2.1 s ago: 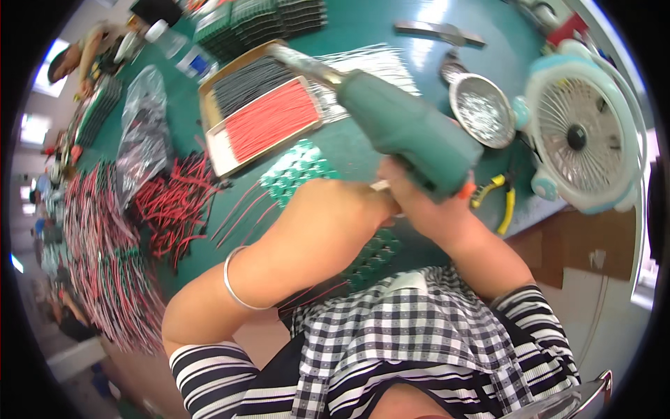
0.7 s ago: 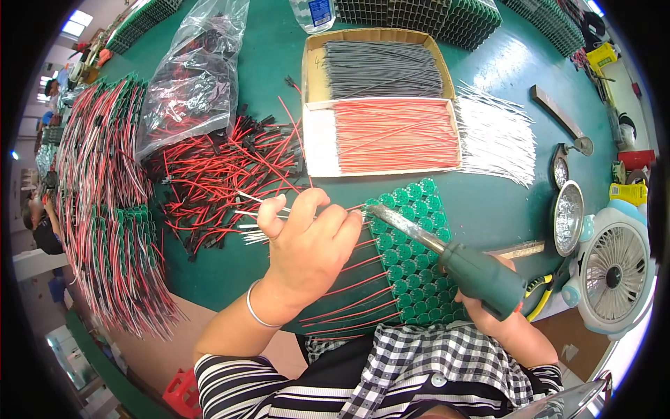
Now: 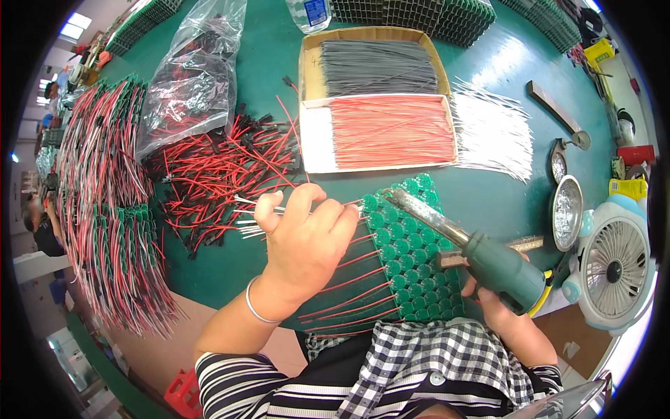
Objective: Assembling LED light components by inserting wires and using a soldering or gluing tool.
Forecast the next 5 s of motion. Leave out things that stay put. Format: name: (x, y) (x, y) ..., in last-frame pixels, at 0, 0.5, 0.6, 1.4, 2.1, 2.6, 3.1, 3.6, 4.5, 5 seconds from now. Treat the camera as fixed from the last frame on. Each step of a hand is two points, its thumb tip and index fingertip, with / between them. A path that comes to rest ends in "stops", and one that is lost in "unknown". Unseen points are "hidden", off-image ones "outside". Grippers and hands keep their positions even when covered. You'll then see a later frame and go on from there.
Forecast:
green soldering gun: (492, 262) (477, 276) (474, 276) (496, 273) (473, 290) (493, 289) (480, 303) (474, 303) (480, 312) (474, 312)
handful of white wires: (251, 223) (260, 242) (260, 242) (255, 235) (267, 259) (265, 258) (276, 279) (276, 278) (285, 297) (284, 296)
left hand: (343, 218)/(351, 211) (351, 234)/(359, 227) (351, 233)/(360, 227) (350, 233)/(358, 229) (358, 247)/(365, 242) (357, 247)/(365, 244) (363, 264)/(371, 261) (364, 262)/(370, 260) (369, 278)/(377, 273) (369, 276)/(377, 272)
right hand: (471, 290)/(467, 268) (466, 294)/(463, 281) (465, 293)/(461, 281) (477, 297)/(476, 274) (466, 308)/(462, 296) (473, 311)/(470, 301) (470, 320)/(465, 309) (467, 319)/(463, 307) (471, 326)/(468, 323) (466, 331)/(461, 320)

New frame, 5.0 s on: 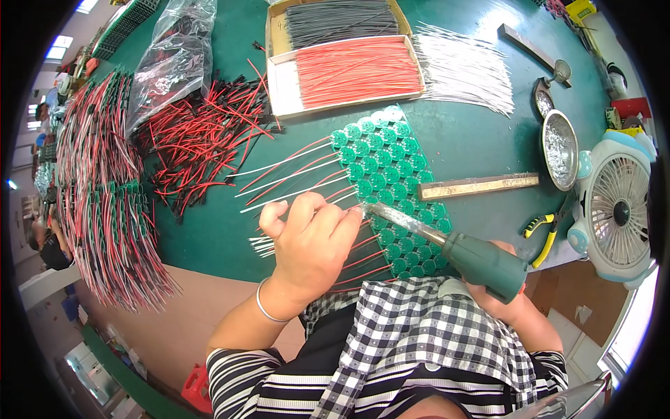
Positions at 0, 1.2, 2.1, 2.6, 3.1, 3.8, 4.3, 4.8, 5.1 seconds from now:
green soldering gun: (472, 258) (593, 252) (479, 248) (476, 247) (595, 244) (508, 258) (475, 281) stops
left hand: (350, 219)/(357, 213) (350, 218)/(356, 211) (351, 219)/(357, 210) (351, 220)/(357, 211) (351, 220)/(357, 210) (348, 228)/(356, 218) (357, 236)/(363, 226) stops
right hand: (466, 281)/(458, 267) (577, 256)/(581, 236) (474, 278)/(466, 241) (471, 275)/(468, 238) (576, 248)/(582, 227) (481, 286)/(482, 255) (460, 298)/(454, 288) stops

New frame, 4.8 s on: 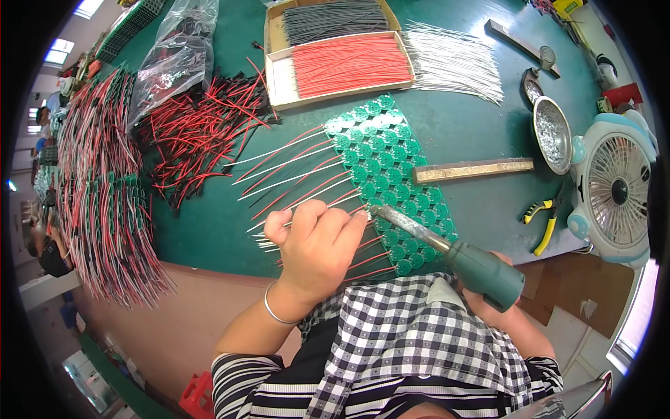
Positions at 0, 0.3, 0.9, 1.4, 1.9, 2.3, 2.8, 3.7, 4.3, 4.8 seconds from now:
green soldering gun: (473, 267) (472, 267) (478, 266) (491, 275) (482, 284) (474, 283) (495, 287) (481, 291) (498, 289) (490, 297)
handful of white wires: (268, 241) (266, 241) (267, 240) (266, 241) (275, 260) (278, 259) (278, 259) (285, 271) (284, 272) (292, 281)
left hand: (353, 226)/(359, 215) (353, 226)/(359, 215) (351, 221)/(360, 214) (349, 222)/(360, 214) (358, 236)/(362, 231) (361, 236)/(365, 231) (361, 236)/(365, 230) (364, 252)/(371, 242) (362, 248)/(373, 244) (371, 264)/(379, 262)
right hand: (461, 286)/(454, 278) (458, 286)/(453, 276) (461, 286)/(457, 278) (472, 293)/(470, 267) (469, 291)/(461, 276) (463, 294)/(459, 272) (475, 295)/(467, 281) (467, 302)/(461, 290) (477, 304)/(474, 285) (475, 313)/(473, 297)

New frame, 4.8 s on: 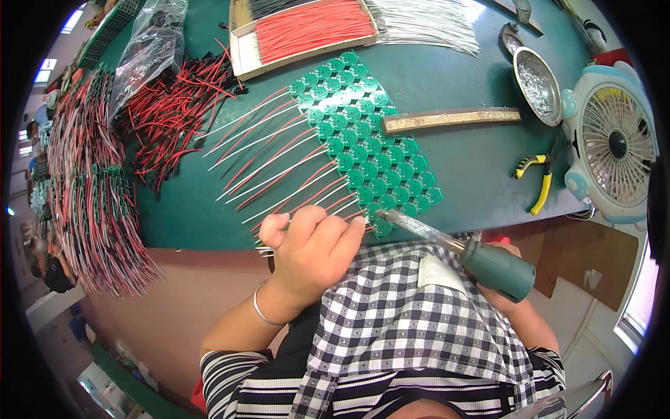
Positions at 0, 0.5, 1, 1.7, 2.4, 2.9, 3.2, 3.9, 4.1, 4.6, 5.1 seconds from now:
green soldering gun: (487, 263) (479, 263) (497, 264) (487, 270) (498, 268) (501, 267) (491, 271) (484, 272) (506, 266) (541, 217) (585, 209)
handful of white wires: (266, 249) (267, 251) (266, 252) (274, 258) (274, 259) (282, 264) (284, 260) (284, 258) (284, 258) (283, 260) outside
left hand: (349, 228)/(356, 224) (347, 225)/(355, 222) (345, 225)/(354, 220) (354, 237)/(366, 234) (355, 234)/(365, 234) (364, 237)/(380, 235) (365, 229)/(378, 228) (365, 227)/(377, 226) (366, 227)/(378, 226) (367, 228)/(377, 227) (465, 27)/(472, 26)
right hand: (471, 280)/(468, 263) (465, 278)/(461, 262) (475, 281)/(471, 262) (468, 293)/(470, 270) (480, 289)/(472, 267) (485, 287)/(473, 272) (475, 287)/(472, 274) (468, 290)/(466, 273) (481, 280)/(479, 263) (534, 238)/(511, 203) (577, 237)/(570, 195)

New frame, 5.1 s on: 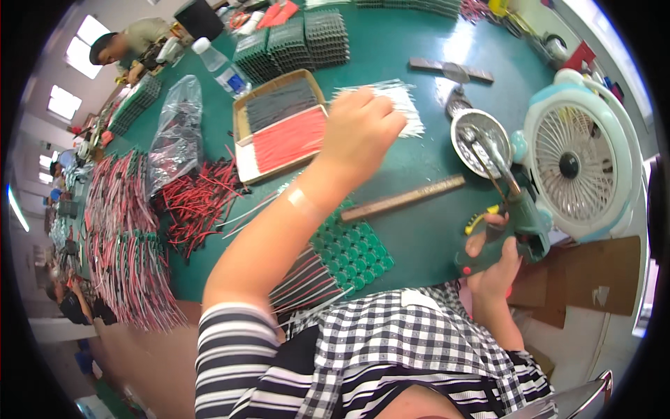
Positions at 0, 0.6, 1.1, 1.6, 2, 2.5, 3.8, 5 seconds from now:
green soldering gun: (521, 215) (518, 221) (506, 220) (497, 199) (504, 196) (498, 197) (502, 181) (496, 188)
left hand: (393, 128)/(396, 125) (290, 87)/(291, 87) (299, 111)/(297, 108) (206, 130)/(202, 128) (318, 120)/(315, 114) (311, 122)/(310, 120) (176, 199)/(176, 189) (168, 211)/(164, 207)
right hand: (520, 238)/(508, 212) (507, 247)/(500, 214) (495, 244)/(488, 215) (494, 220)/(481, 193) (501, 222)/(486, 191) (492, 221)/(478, 191) (504, 208)/(484, 182) (497, 209)/(479, 185)

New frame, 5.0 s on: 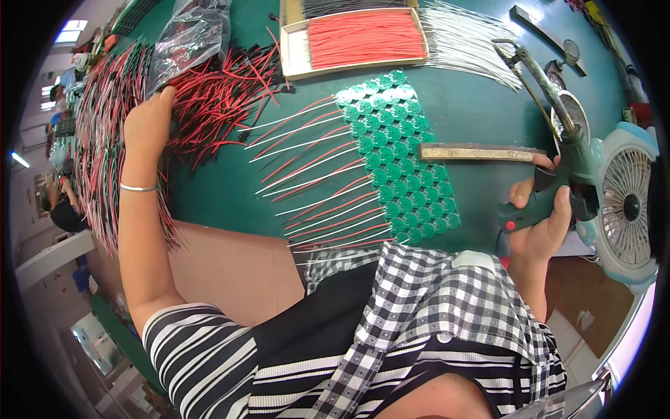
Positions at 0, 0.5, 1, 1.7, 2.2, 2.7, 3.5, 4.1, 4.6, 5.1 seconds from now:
green soldering gun: (572, 166) (567, 158) (571, 167) (574, 165) (576, 174) (553, 191) (488, 198) (478, 198) (489, 192) (479, 195)
bunch of red wires with black connectors: (180, 96) (274, 97) (437, 114) (413, 153) stops
single red wire with black connector: hidden hidden hidden (373, 109) (379, 144) (351, 153) (359, 168) stops
left hand: (168, 102)/(165, 98) (246, 102)/(252, 88) (409, 111)/(416, 102) (336, 128)/(350, 96) (362, 149)/(353, 141) (314, 132)/(319, 121) (320, 155)/(334, 140) stops
right hand: (568, 188)/(554, 151) (562, 182)/(550, 150) (562, 190)/(552, 157) (565, 190)/(552, 158) (568, 202)/(553, 168) (536, 210)/(535, 175) (468, 227)/(454, 201) (460, 224)/(454, 197) (468, 220)/(453, 193) (459, 220)/(453, 196)

